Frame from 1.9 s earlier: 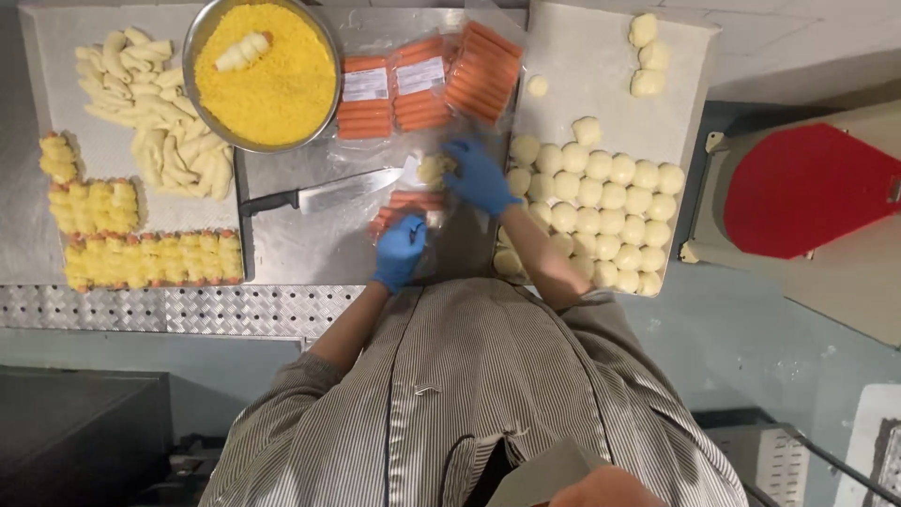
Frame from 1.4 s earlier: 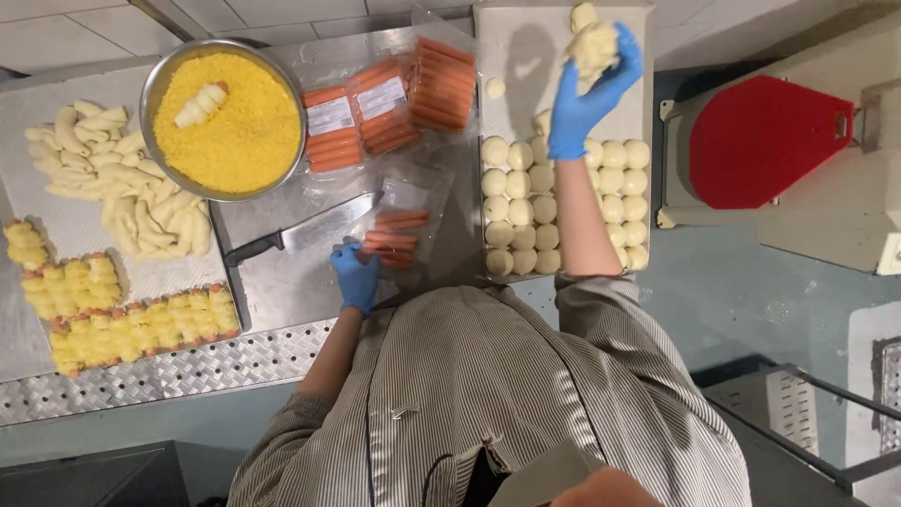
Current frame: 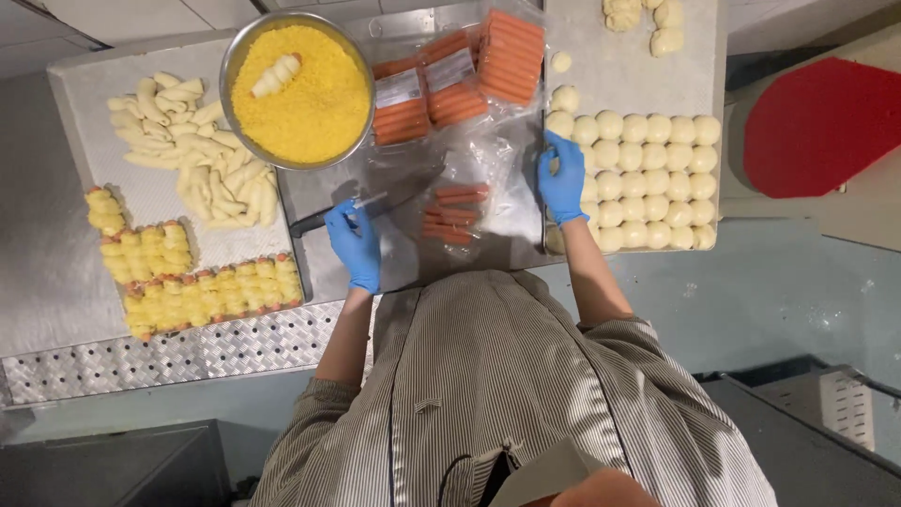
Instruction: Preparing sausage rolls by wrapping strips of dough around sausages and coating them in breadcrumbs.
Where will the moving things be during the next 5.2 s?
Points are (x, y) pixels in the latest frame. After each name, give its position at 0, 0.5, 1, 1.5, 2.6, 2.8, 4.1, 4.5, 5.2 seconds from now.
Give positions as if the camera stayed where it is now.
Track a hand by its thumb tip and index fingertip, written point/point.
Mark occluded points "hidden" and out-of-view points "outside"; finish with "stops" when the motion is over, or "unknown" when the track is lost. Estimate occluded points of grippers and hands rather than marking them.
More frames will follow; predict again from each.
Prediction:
large knife with black handle: (363, 206) (401, 188) (443, 118) (484, 103) stops
opened plastic pack of sausages: (458, 208) (469, 230) (508, 178) (499, 164) (530, 155) stops
strip of dough: hidden hidden hidden hidden (274, 128) (271, 122) (415, 191) (456, 213) (521, 237)
left hand: (359, 208)/(351, 203) (347, 212)/(342, 197) (407, 181)/(395, 165) (440, 150)/(441, 135) (285, 141)/(286, 131) (305, 151)/(302, 132) (433, 206)/(443, 194) (444, 162)/(430, 199) (527, 178)/(533, 192)
right hand: (549, 156)/(549, 131) (456, 238)/(462, 202) (488, 207)/(500, 178) (482, 209)/(495, 188) (470, 185)/(473, 172) (462, 190)/(461, 175) (422, 202)/(430, 183) (436, 215)/(432, 214) (511, 240)/(506, 237)

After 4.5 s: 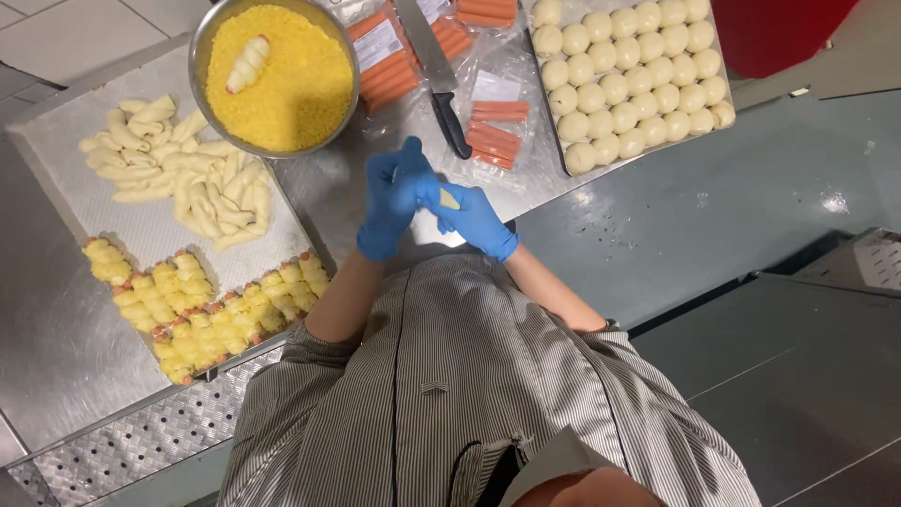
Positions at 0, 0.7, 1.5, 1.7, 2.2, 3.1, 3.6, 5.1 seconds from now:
strip of dough: (445, 197) (523, 202) (567, 204) (572, 183) (549, 176) (494, 175) (490, 165) (445, 124)
sausage: hidden hidden (515, 162) (538, 131) (536, 149) (484, 140) (489, 127) (440, 101)
left hand: (413, 149)/(412, 191) (510, 141)/(520, 153) (521, 168)/(518, 159) (547, 139)/(541, 119) (534, 162)/(553, 138) (487, 191)/(503, 138) (486, 150)/(501, 130) (439, 140)/(429, 133)
right hand: (428, 205)/(425, 207) (513, 208)/(509, 207) (558, 203)/(563, 196) (561, 181)/(579, 163) (556, 157)/(551, 148) (533, 231)/(526, 266) (512, 219)/(502, 219) (473, 193)/(475, 160)

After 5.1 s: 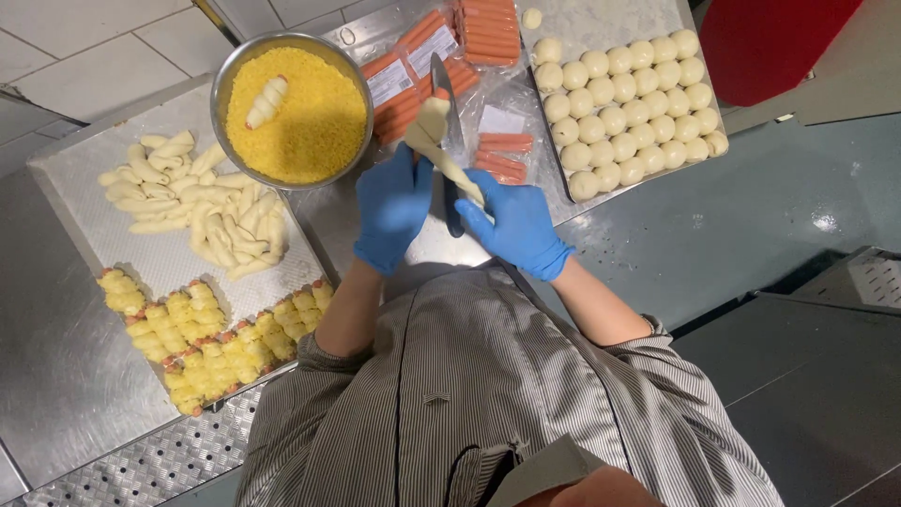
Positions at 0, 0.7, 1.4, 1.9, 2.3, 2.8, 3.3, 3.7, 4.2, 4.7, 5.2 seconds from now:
strip of dough: (435, 144) (461, 191) (477, 204) (472, 189) (470, 155) (505, 179) (585, 177) (631, 193) (634, 188) (632, 187) (592, 222)
sausage: (429, 124) (464, 188) (483, 214) (480, 188) (478, 150) (504, 175) (583, 175) (638, 189) (640, 184) (640, 184) (598, 217)
left hand: (429, 159)/(421, 154) (436, 205)/(448, 218) (471, 208)/(496, 180) (475, 196)/(491, 178) (470, 161)/(490, 167) (504, 203)/(496, 212) (576, 193)/(596, 162) (611, 210)/(619, 189) (604, 210)/(607, 176) (616, 207)/(614, 179) (561, 216)/(567, 222)
right hand: (462, 206)/(463, 176) (477, 219)/(483, 245) (483, 189)/(470, 185) (509, 178)/(513, 155) (519, 178)/(521, 159) (535, 188)/(537, 170) (583, 193)/(598, 175) (606, 214)/(627, 204) (614, 208)/(631, 200) (599, 208)/(636, 196) (591, 214)/(571, 193)

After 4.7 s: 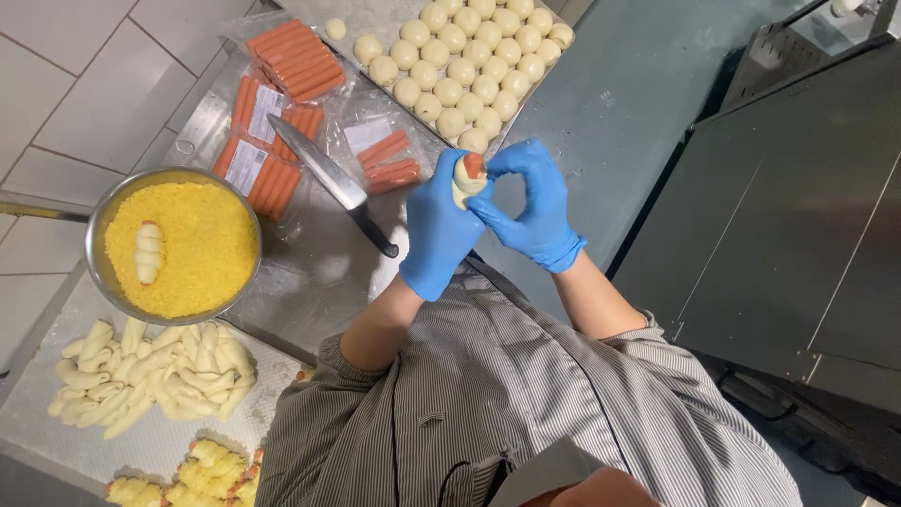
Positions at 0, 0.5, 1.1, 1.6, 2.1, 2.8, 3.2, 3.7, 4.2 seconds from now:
strip of dough: (466, 182) (454, 227) (332, 241) (160, 219) stops
sausage: (470, 176) (456, 220) (332, 241) (159, 221) stops
strip of dough: hidden hidden hidden hidden hidden (211, 332) (128, 410) (268, 319) (329, 294)
left hand: (489, 182)/(471, 161) (452, 214)/(463, 213) (284, 228)/(340, 214) (208, 279)/(212, 258) (136, 393)/(134, 388) (211, 334)/(202, 329) (123, 421)/(105, 409) (224, 317)/(260, 327) (195, 276)/(228, 291)
right hand: (469, 198)/(492, 170) (460, 212)/(438, 199) (365, 189)/(318, 161) (325, 228)/(312, 180) (340, 232)/(316, 215) (352, 232)/(333, 231) (357, 227)/(338, 225) (308, 299)/(270, 308) (377, 320)/(358, 289)

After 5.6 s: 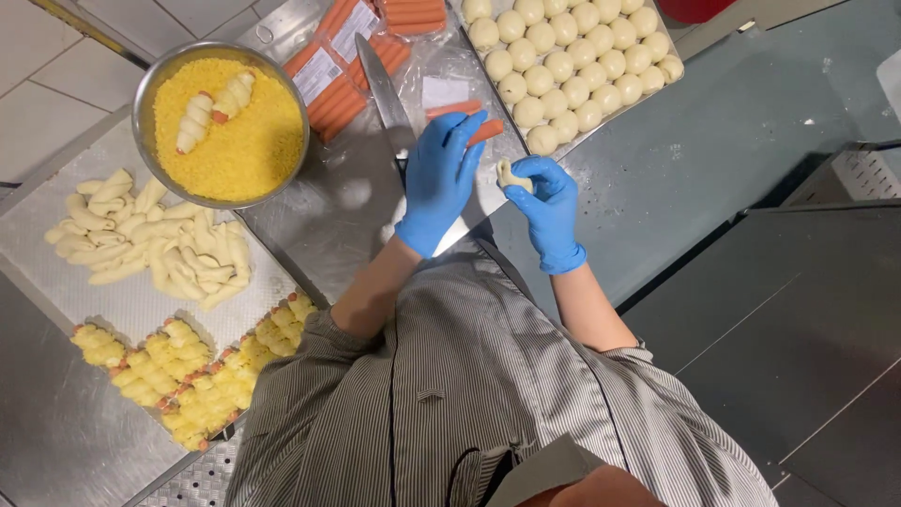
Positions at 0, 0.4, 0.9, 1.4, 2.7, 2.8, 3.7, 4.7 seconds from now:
strip of dough: (512, 177) (500, 169) (496, 191) (455, 214) (480, 261) (441, 206) (472, 221) (398, 212)
sausage: (480, 134) (487, 162) (479, 192) (446, 213) (481, 264) (447, 224) (474, 226) (404, 209)
left hand: (478, 146)/(478, 113) (476, 184)/(485, 147) (484, 201)/(481, 179) (426, 243)/(448, 231) (455, 268)/(455, 271) (454, 241)/(445, 245) (432, 243)/(446, 223) (385, 223)/(422, 205)
right hand: (504, 185)/(512, 170) (505, 162)/(503, 166) (501, 201)/(496, 159) (482, 225)/(477, 258) (450, 234)/(419, 221) (438, 211)/(425, 182) (453, 249)/(449, 247) (444, 190)/(440, 175)

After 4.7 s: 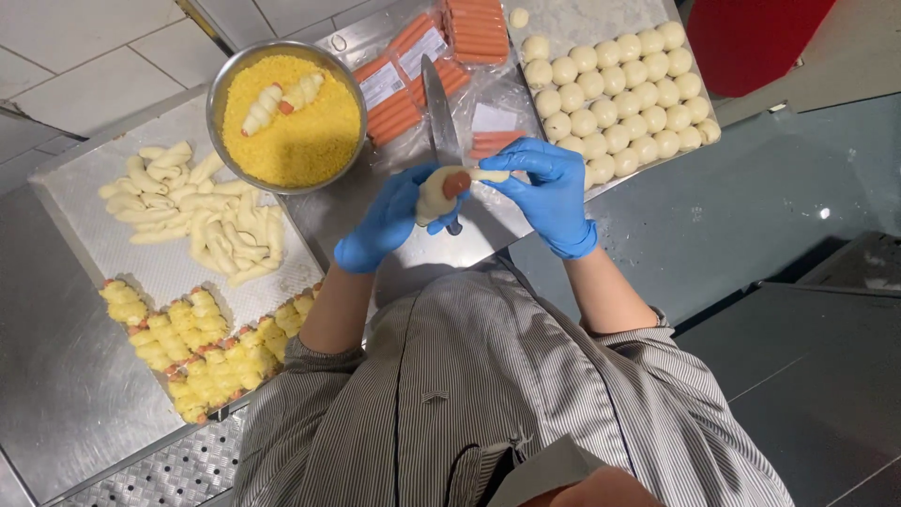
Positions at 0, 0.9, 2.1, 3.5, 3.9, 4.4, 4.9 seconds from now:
strip of dough: (441, 192) (453, 186) (452, 173) (435, 192) (423, 213) (317, 148) (317, 148)
sausage: (446, 190) (454, 179) (455, 165) (440, 186) (428, 207) (322, 149) (322, 149)
left hand: (428, 199)/(463, 191) (469, 186)/(443, 127) (471, 178)/(455, 152) (467, 194)/(450, 172) (456, 222)/(447, 190) (337, 179)/(324, 166) (218, 224)/(206, 221)
right hand: (487, 178)/(486, 164) (480, 183)/(476, 164) (465, 185)/(467, 170) (444, 207)/(464, 195) (424, 211)/(426, 165) (435, 200)/(431, 159) (449, 217)/(444, 222)

